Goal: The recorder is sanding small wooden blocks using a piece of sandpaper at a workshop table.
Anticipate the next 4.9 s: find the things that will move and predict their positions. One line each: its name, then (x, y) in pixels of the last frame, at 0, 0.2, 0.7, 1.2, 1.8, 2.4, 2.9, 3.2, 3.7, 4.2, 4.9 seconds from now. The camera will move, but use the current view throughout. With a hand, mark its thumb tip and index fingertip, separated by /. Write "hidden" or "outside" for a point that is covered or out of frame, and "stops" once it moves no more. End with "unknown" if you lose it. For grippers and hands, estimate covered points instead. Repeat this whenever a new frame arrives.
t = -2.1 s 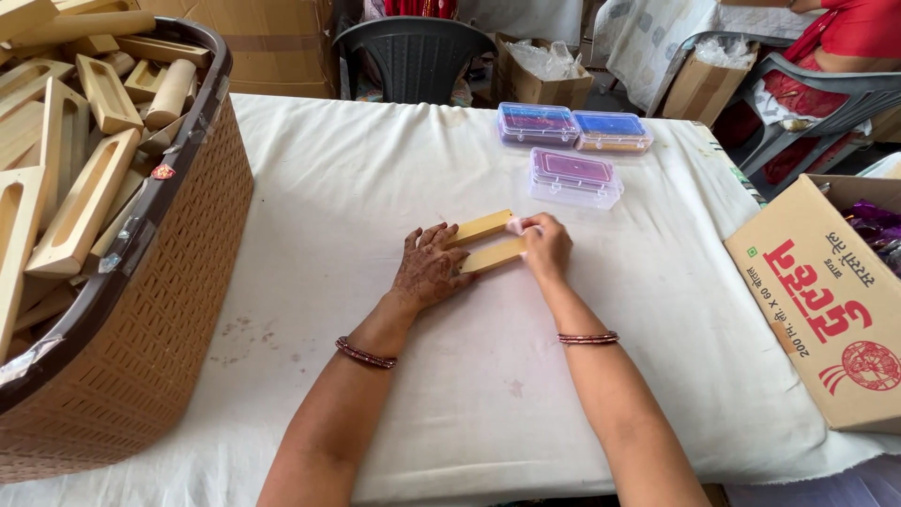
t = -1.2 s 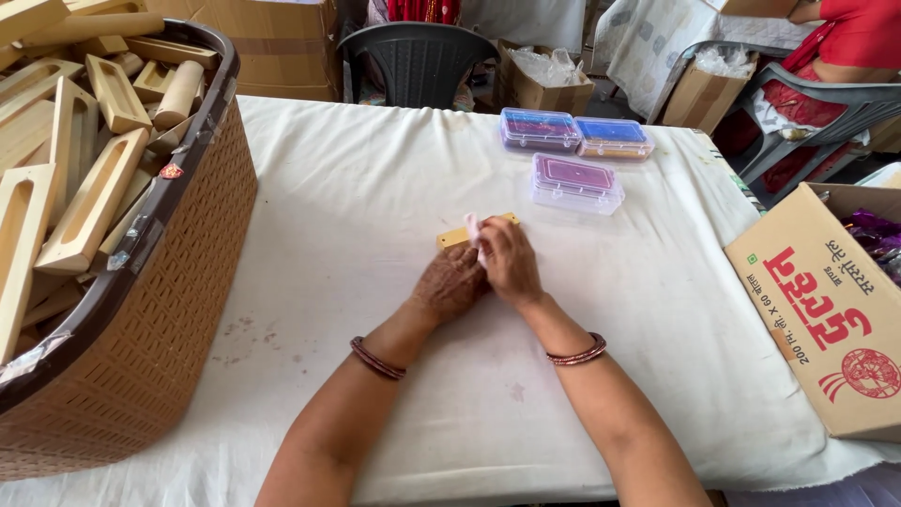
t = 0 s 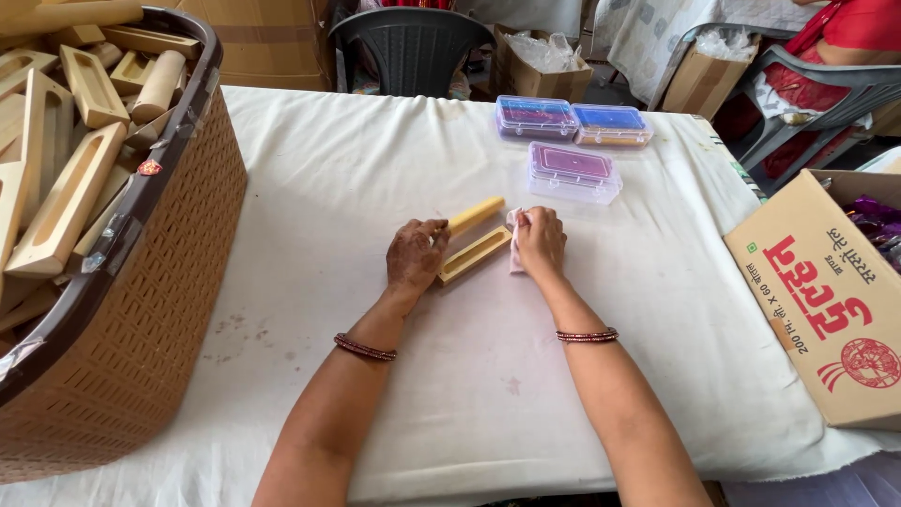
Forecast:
wooden box half with groove: (473, 255) (473, 255) (488, 252) (462, 258) (479, 239) (460, 246) (490, 237) (477, 235) (469, 244) (459, 244) (467, 241)
wooden box lid: (470, 218) (478, 221) (489, 245) (462, 251) (475, 230) (456, 237) (485, 226) (470, 223) (466, 228) (453, 229) (461, 225)
small pinkish-white sanding cloth: (515, 239) (515, 230) (520, 248) (475, 226) (466, 228) (477, 219) (457, 258) (514, 223) (498, 229) (471, 225) (497, 229)
left hand: (447, 239)/(446, 226) (451, 232)/(448, 223) (478, 264)/(459, 249) (461, 269)/(441, 220) (460, 259)/(446, 244) (459, 261)/(445, 243) (451, 263)/(437, 225) (460, 261)/(444, 234) (456, 266)/(440, 241) stops
right hand: (519, 216)/(527, 217) (523, 207)/(527, 205) (523, 214)/(529, 212) (468, 233)/(478, 206) (468, 241)/(466, 228) (460, 242)/(464, 215) (456, 252)/(445, 249) (515, 209)/(519, 193) (488, 225)/(501, 205) (466, 237)/(466, 220) (491, 223)/(491, 216)

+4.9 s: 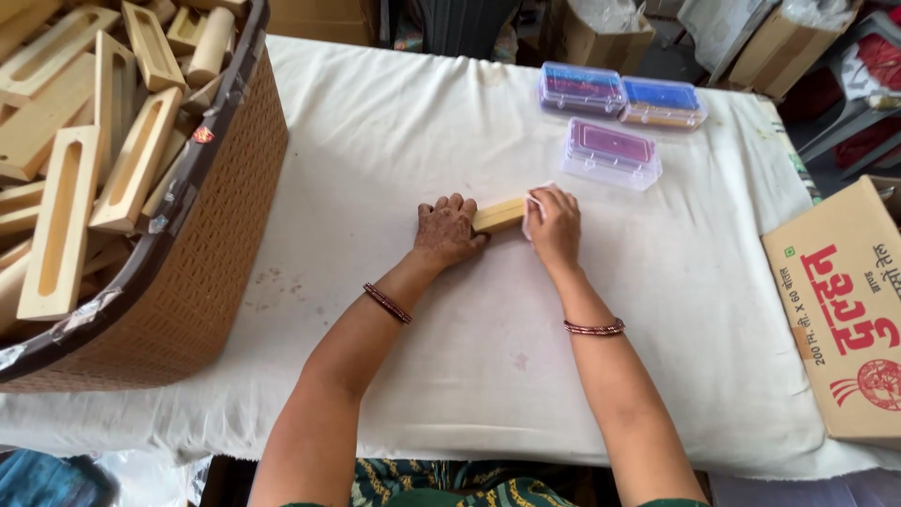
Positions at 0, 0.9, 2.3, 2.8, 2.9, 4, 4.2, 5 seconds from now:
wooden box half with groove: (501, 218) (522, 211) (507, 221) (507, 168) (520, 171) (506, 208) (506, 189) (524, 185)
wooden box lid: (500, 210) (523, 202) (506, 213) (503, 161) (518, 165) (501, 200) (502, 181) (522, 177)
small pinkish-white sanding cloth: (534, 208) (475, 209) (540, 197) (488, 192) (490, 186) (553, 194) (485, 190) (485, 208)
left hand: (486, 240)/(472, 212) (481, 243)/(474, 223) (490, 241)/(478, 205) (477, 193)/(490, 185) (475, 193)/(495, 192) (478, 201)/(497, 203) (472, 197)/(489, 200) (481, 202)/(500, 216)
right hand: (528, 202)/(529, 195) (473, 224)/(475, 193) (531, 199)/(532, 193) (473, 234)/(476, 195) (471, 228)/(471, 186) (556, 180)/(554, 178) (478, 218)/(482, 189) (465, 238)/(471, 189)

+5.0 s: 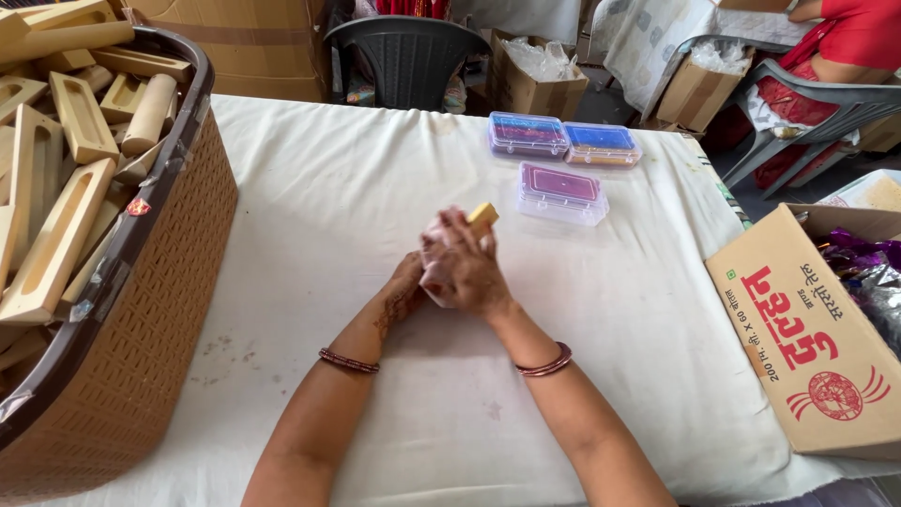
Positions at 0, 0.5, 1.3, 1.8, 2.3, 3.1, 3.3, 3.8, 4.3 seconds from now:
wooden box half with groove: (476, 225) (481, 239) (489, 260) (496, 252) (464, 266) (499, 253) (460, 266) (502, 251) (463, 263)
wooden box lid: (473, 218) (479, 231) (489, 252) (495, 244) (462, 258) (497, 244) (458, 258) (501, 243) (462, 254)
small pinkish-white sanding cloth: (436, 252) (478, 231) (446, 255) (452, 232) (499, 208) (441, 234) (499, 230) (467, 233) (463, 221)
left hand: (436, 245)/(456, 257) (462, 273)/(465, 245) (440, 287)/(426, 260) (441, 288)/(431, 262) (449, 289)/(434, 261) (442, 284)/(435, 262) (450, 288)/(436, 261) (439, 282)/(434, 262) (449, 284)/(432, 251)
right hand: (420, 283)/(421, 235) (473, 241)/(475, 217) (453, 276)/(448, 272) (437, 261)/(439, 237) (476, 238)/(483, 218) (432, 265)/(429, 234) (468, 246)/(473, 231) (437, 260)/(441, 235) (471, 242)/(468, 215)

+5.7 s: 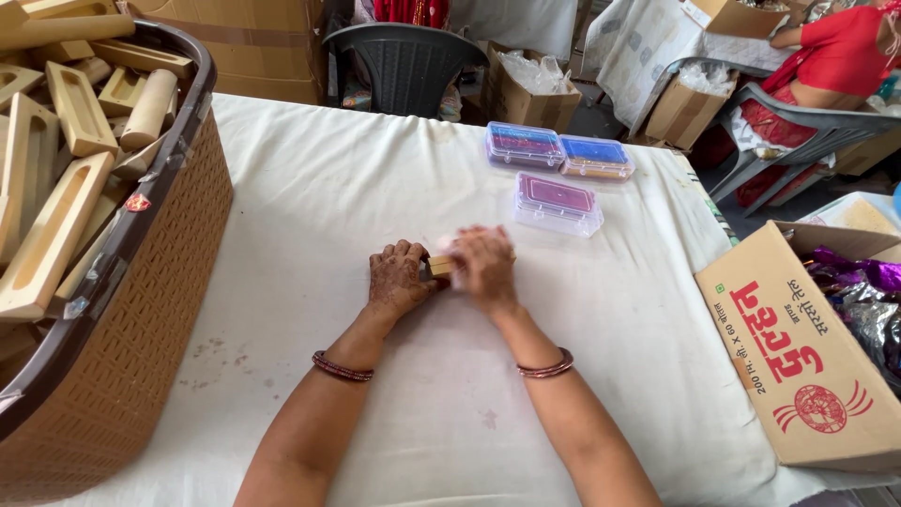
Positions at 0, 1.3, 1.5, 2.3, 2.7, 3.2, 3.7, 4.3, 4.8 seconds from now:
wooden box half with groove: (445, 268) (461, 268) (497, 257) (455, 270) (448, 269) (460, 269) (442, 269) (477, 239) (453, 273)
wooden box lid: (443, 261) (460, 258) (496, 248) (453, 261) (447, 261) (458, 260) (441, 262) (475, 232) (452, 266)
small pinkish-white sanding cloth: (452, 253) (488, 240) (455, 245) (455, 241) (482, 237) (488, 234) (476, 238) (449, 240) (470, 242)
left hand: (443, 284)/(424, 261) (446, 288)/(428, 242) (433, 284)/(425, 218) (439, 287)/(423, 215) (444, 283)/(428, 215) (446, 290)/(428, 214) (434, 288)/(425, 214) (431, 248)/(443, 255) (429, 252)/(445, 263)
right hand: (456, 249)/(460, 245) (484, 238)/(486, 232) (434, 263)/(432, 242) (441, 263)/(442, 245) (457, 256)/(460, 235) (480, 243)/(481, 237) (443, 257)/(448, 241) (430, 275)/(421, 252) (481, 234)/(486, 231)

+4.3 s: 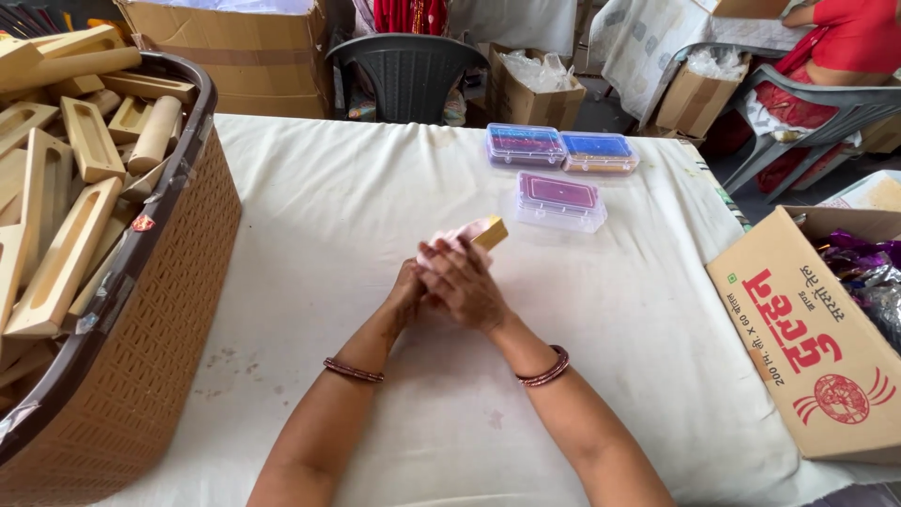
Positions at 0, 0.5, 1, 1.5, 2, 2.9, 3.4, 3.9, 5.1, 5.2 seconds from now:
wooden box half with groove: (481, 241) (459, 275) (469, 267) (449, 269) (462, 269) (487, 262) (463, 269) (466, 271) (459, 271) (468, 270)
wooden box lid: (479, 234) (457, 268) (469, 260) (447, 262) (461, 264) (485, 255) (462, 262) (464, 264) (458, 264) (466, 263)
small pinkish-white sanding cloth: (450, 242) (474, 244) (434, 258) (462, 247) (490, 243) (433, 268) (498, 252) (478, 239) (471, 242) (487, 237)
left hand: (435, 252)/(449, 257) (434, 256)/(450, 266) (432, 253)/(443, 271) (446, 257)/(433, 242) (448, 290)/(436, 264) (445, 285)/(429, 271) (453, 292)/(432, 273) stops
right hand: (433, 278)/(423, 255) (485, 235)/(490, 232) (440, 258)/(443, 238) (468, 248)/(470, 237) (486, 242)/(486, 231) (435, 272)/(438, 255) (503, 236)/(508, 231) (491, 247)/(496, 240) (473, 256)/(475, 237) (490, 251)/(493, 235)

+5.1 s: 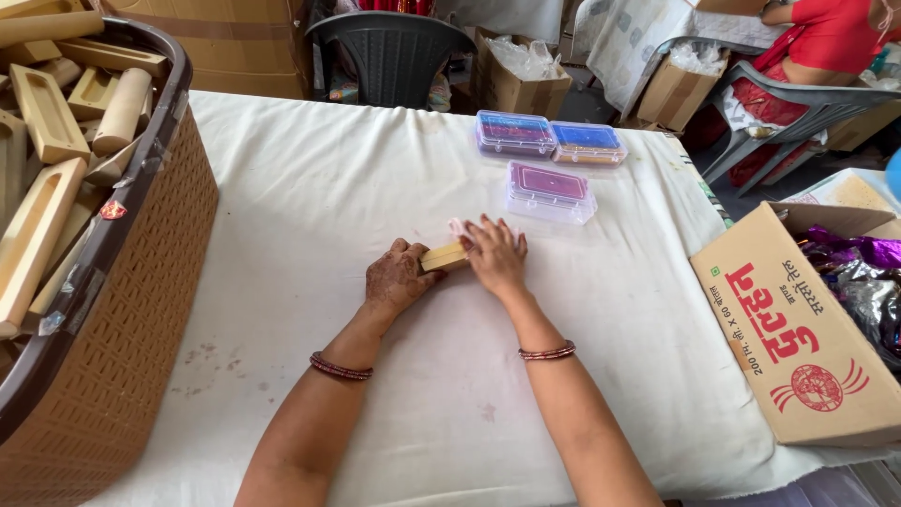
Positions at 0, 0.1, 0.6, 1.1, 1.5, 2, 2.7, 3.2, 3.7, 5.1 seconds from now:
wooden box half with groove: (449, 259) (458, 258) (446, 258) (485, 250) (456, 257) stops
wooden box lid: (448, 252) (456, 251) (445, 253) (485, 242) (454, 250) stops
small pinkish-white sanding cloth: (460, 230) (476, 225) (464, 234) (423, 256) (486, 220) (478, 229) (495, 245) (481, 232) (456, 270) (493, 243)
left hand: (444, 276)/(426, 259) (446, 276)/(427, 259) (438, 274)/(425, 258) (429, 281)/(415, 226) (441, 277)/(428, 248) (441, 275)/(425, 251) (443, 277)/(424, 255) (446, 282)/(424, 262) (438, 281)/(420, 259) (442, 281)/(425, 251)
right hand: (462, 244)/(465, 226) (480, 239)/(482, 223) (438, 248)/(446, 218) (427, 261)/(421, 234) (482, 227)/(485, 218) (467, 242)/(473, 229) (490, 236)/(484, 228) (465, 236)/(474, 219) (450, 244)/(442, 242) (483, 233)/(490, 225)

